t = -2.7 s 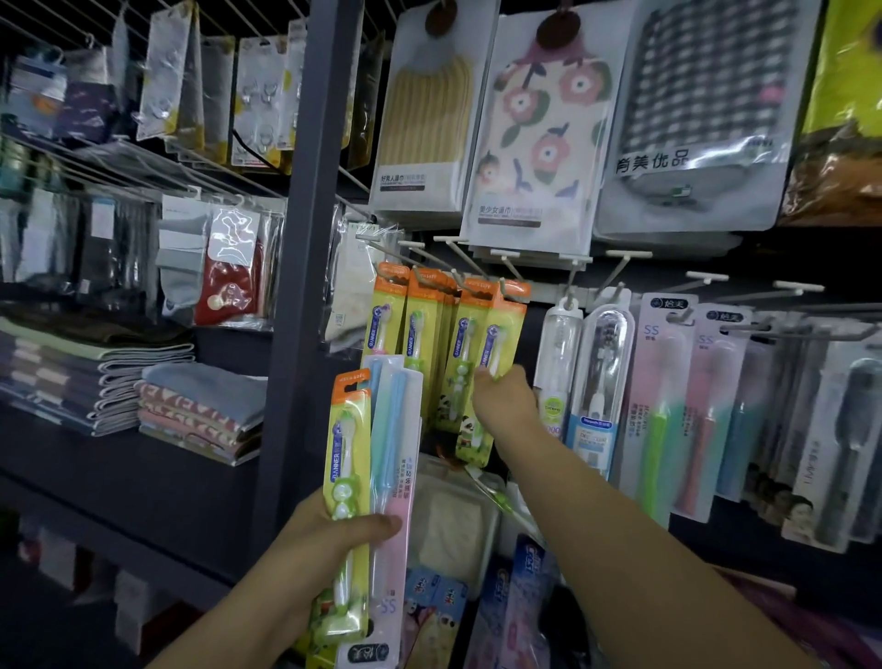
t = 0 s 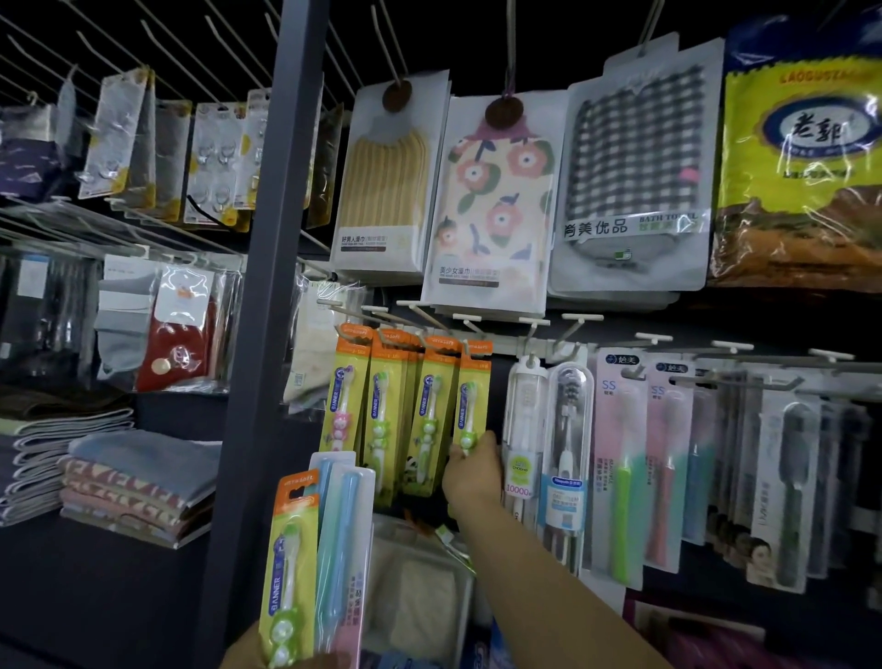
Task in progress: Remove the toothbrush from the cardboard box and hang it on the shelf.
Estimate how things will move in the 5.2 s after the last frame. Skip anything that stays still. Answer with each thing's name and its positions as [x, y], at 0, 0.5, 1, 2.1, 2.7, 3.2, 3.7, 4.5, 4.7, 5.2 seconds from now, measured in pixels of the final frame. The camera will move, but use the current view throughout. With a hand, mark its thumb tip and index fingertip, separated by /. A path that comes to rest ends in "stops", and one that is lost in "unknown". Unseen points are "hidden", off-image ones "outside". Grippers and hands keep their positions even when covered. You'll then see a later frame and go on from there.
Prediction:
yellow children's toothbrush pack: hidden [295, 595] [302, 619] [333, 632] [415, 558] [455, 438] [465, 430] stops
pink and blue toothbrush pack: hidden [354, 593] [368, 550] [296, 587] [299, 626] [289, 610] [288, 615] outside outside outside
pink and blue toothbrush pack: hidden [332, 469] [342, 469] [322, 515] [293, 490] [296, 473] [296, 472] [293, 623] [306, 628] [319, 644]
pink and blue toothbrush pack: hidden hidden hidden hidden [330, 572] [328, 558] [330, 559] outside outside outside
right hand: [457, 444]/[476, 436] [430, 488]/[477, 468] [273, 625]/[356, 580] [316, 584]/[318, 557] [387, 500]/[418, 481] [441, 415]/[485, 394] [446, 443]/[473, 442] [445, 591]/[453, 545] [457, 577]/[461, 581] [455, 569]/[448, 540]

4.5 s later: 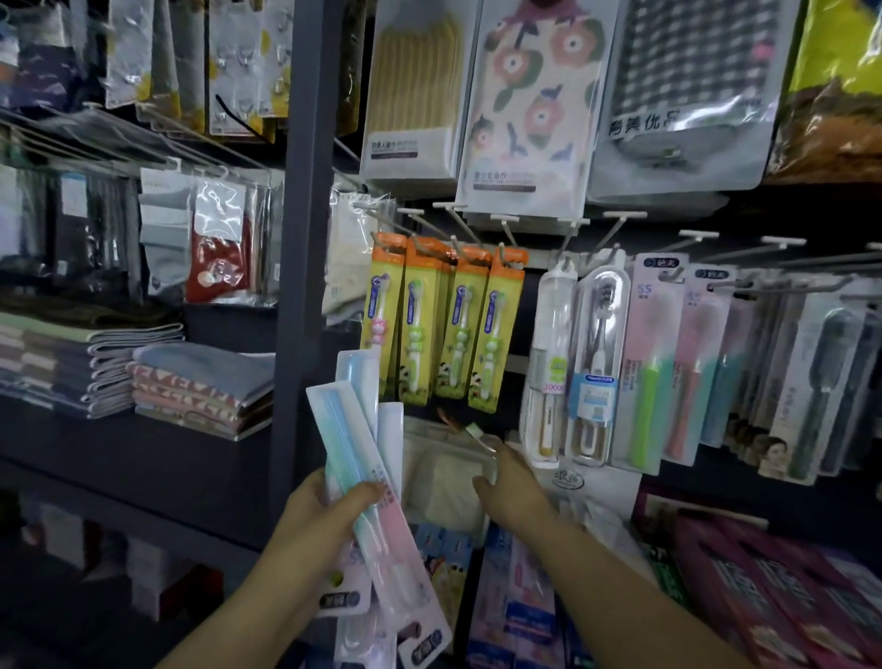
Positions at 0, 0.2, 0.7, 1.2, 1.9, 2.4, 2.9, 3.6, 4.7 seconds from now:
yellow children's toothbrush pack: [482, 439] [489, 444] [479, 443] [470, 461] [452, 429] [492, 336] stops
pink and blue toothbrush pack: [378, 521] [387, 532] [393, 545] [395, 541] [365, 532] [366, 504] [365, 484] [389, 517] [430, 524]
pink and blue toothbrush pack: [350, 483] [360, 489] [370, 505] [372, 503] [345, 507] [347, 479] [344, 459] [357, 472] [399, 501]
pink and blue toothbrush pack: [375, 572] [381, 580] [389, 598] [392, 585] [384, 487] [383, 454] [387, 427] [372, 573] [445, 607]
left hand: [383, 484]/[376, 467] [390, 495]/[385, 480] [398, 513]/[391, 501] [401, 509]/[396, 497] [388, 510]/[374, 495] [374, 487]/[368, 471] [376, 464]/[369, 445] [395, 481]/[389, 455] [441, 489]/[437, 486]
right hand: [475, 474]/[483, 440] [485, 466]/[489, 471] [484, 461]/[476, 438] [480, 481]/[467, 450] [440, 433]/[447, 432] [487, 314]/[503, 310] [494, 323]/[508, 337] [386, 445]/[400, 447] [461, 603]/[458, 604]

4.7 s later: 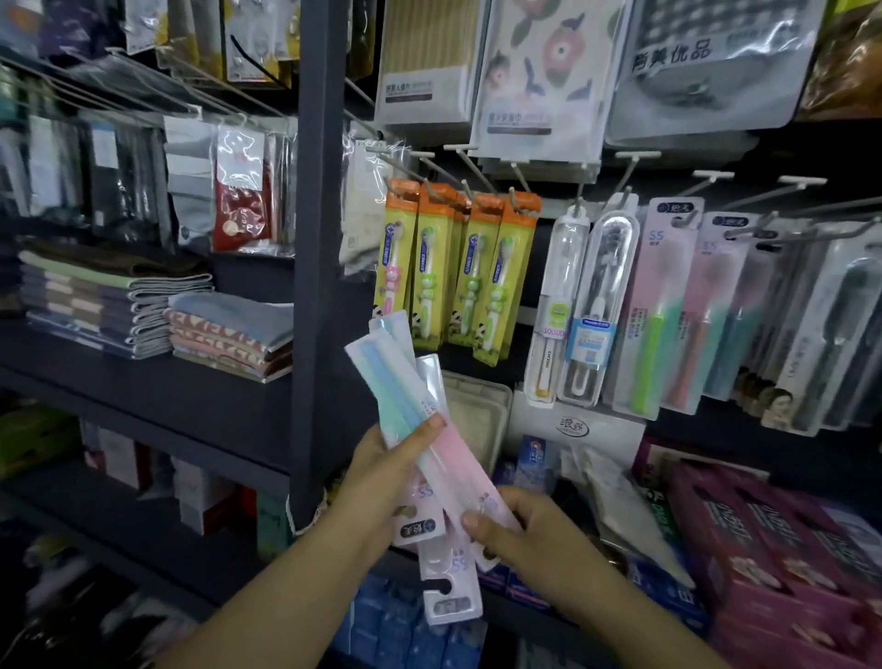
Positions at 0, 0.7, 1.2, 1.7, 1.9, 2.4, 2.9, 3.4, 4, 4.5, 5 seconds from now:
pink and blue toothbrush pack: [433, 448] [377, 526] outside outside outside [374, 647] [520, 624] [634, 600] [625, 499] [667, 447] [680, 426]
pink and blue toothbrush pack: [405, 428] [267, 548] hidden hidden hidden outside outside outside outside [870, 380] [852, 342]
pink and blue toothbrush pack: [444, 517] [406, 667] hidden hidden hidden [424, 562] [545, 553] [652, 552] [647, 475] [676, 429] [686, 408]
left hand: [444, 418]/[441, 417] [377, 534]/[372, 493] outside outside outside [438, 664]/[451, 599] [585, 639]/[563, 589] [689, 593]/[644, 551] [640, 469]/[646, 487] [663, 444]/[674, 431] [726, 428]/[650, 382]
right hand: [458, 514]/[456, 516] [367, 653]/[367, 575] outside outside outside/[396, 575] [430, 617]/[430, 606] [606, 571]/[594, 563] [775, 569]/[747, 549] [793, 448]/[787, 434] [807, 337]/[807, 314] [806, 310]/[825, 289]

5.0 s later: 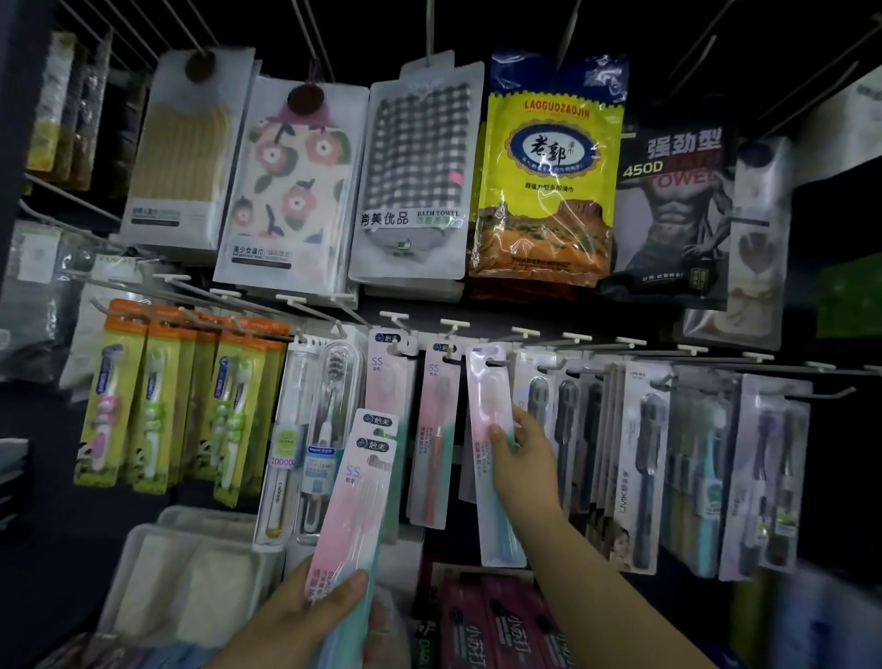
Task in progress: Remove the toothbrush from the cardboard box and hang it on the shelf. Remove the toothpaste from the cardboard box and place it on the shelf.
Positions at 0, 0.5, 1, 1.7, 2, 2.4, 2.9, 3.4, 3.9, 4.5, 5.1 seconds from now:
pink and blue toothbrush pack: [342, 568] [347, 569] [365, 595] [484, 509] [496, 464] [494, 450] [493, 436] [493, 436] hidden hidden hidden
pink and blue toothbrush pack: [375, 538] [378, 541] [359, 547] [359, 537] [362, 530] [365, 526] [403, 536] [502, 465] [497, 450] [489, 435] hidden
left hand: [388, 561]/[361, 509] [374, 573]/[371, 513] [402, 586]/[386, 553] [370, 529]/[365, 526] [366, 529]/[380, 533] [372, 529]/[384, 539] [394, 529]/[409, 514] [389, 564]/[392, 560] [356, 548]/[365, 539] [288, 612]/[299, 606] unknown
right hand: [495, 422]/[514, 402] [499, 419]/[516, 413] [400, 500]/[398, 531] [494, 451]/[491, 446] [506, 423]/[504, 418] [511, 420]/[510, 417] [450, 460]/[437, 475] [491, 433]/[502, 417] [496, 425]/[513, 422] [477, 509]/[497, 505] outside

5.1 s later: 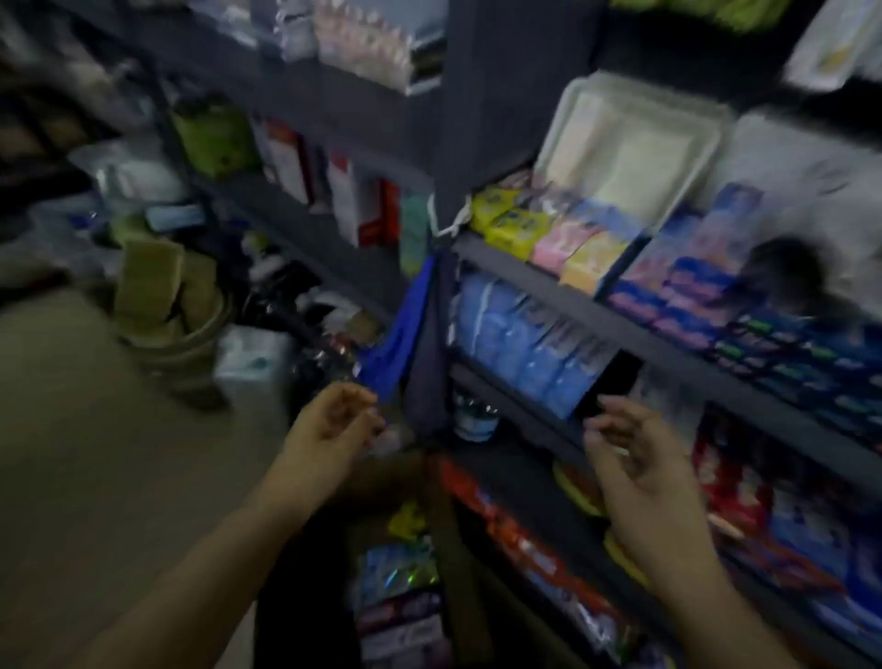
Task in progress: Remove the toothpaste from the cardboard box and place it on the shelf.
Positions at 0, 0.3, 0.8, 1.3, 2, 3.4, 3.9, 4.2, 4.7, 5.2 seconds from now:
green and yellow toothpaste box: [404, 574] [404, 574] [404, 574] [404, 574] [398, 579] [342, 591] [342, 600] [341, 597] [311, 535] [271, 469]
pink and blue toothpaste box: hidden [399, 566] [399, 566] [399, 566] [399, 566] [398, 571] [399, 570] [393, 557] [360, 519] [322, 422]
yellow and blue toothpaste box: hidden hidden hidden hidden hidden [400, 587] [400, 588] [391, 577] [360, 544] [322, 458]
left hand: [368, 420]/[374, 414] [239, 577]/[244, 572] [284, 657]/[290, 649] [312, 638]/[317, 631] [347, 615]/[349, 609] [346, 601]/[344, 598] [345, 608]/[344, 608] [343, 605]/[343, 606] [313, 530]/[317, 538] [299, 446]/[297, 441]
right hand: [583, 429]/[588, 408] [402, 570]/[395, 554] [389, 653]/[380, 654] [394, 637]/[388, 635] [407, 606]/[411, 575] [404, 593]/[403, 557] [406, 600]/[402, 555] [398, 591]/[398, 546] [367, 565]/[363, 503] [343, 473]/[319, 393]

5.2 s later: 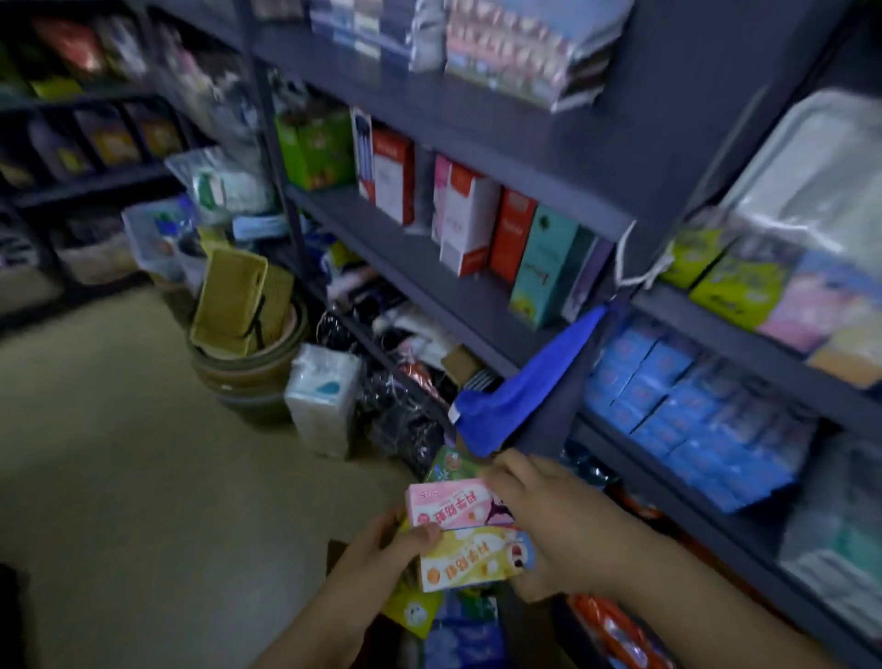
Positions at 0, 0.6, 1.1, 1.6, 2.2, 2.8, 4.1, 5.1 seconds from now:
green and yellow toothpaste box: [426, 572] [479, 496] [618, 472] [640, 378] [620, 381] [598, 390] [602, 373] [591, 390]
pink and blue toothpaste box: [469, 503] [531, 416] [702, 392] [736, 300] [707, 311] [680, 318] [861, 250] [860, 261]
yellow and blue toothpaste box: [477, 556] [564, 468] [761, 452] outside outside outside outside outside
left hand: [453, 540]/[436, 523] [498, 457]/[488, 464] [670, 438]/[641, 437] [704, 347]/[659, 351] [675, 343]/[644, 350] [648, 349]/[625, 348] [665, 367]/[622, 366] [642, 391]/[611, 381]
right hand: [507, 583]/[468, 467] [602, 502]/[630, 497] [723, 463]/[692, 466] outside outside [879, 328]/outside [855, 242]/outside [845, 260]/[834, 248]

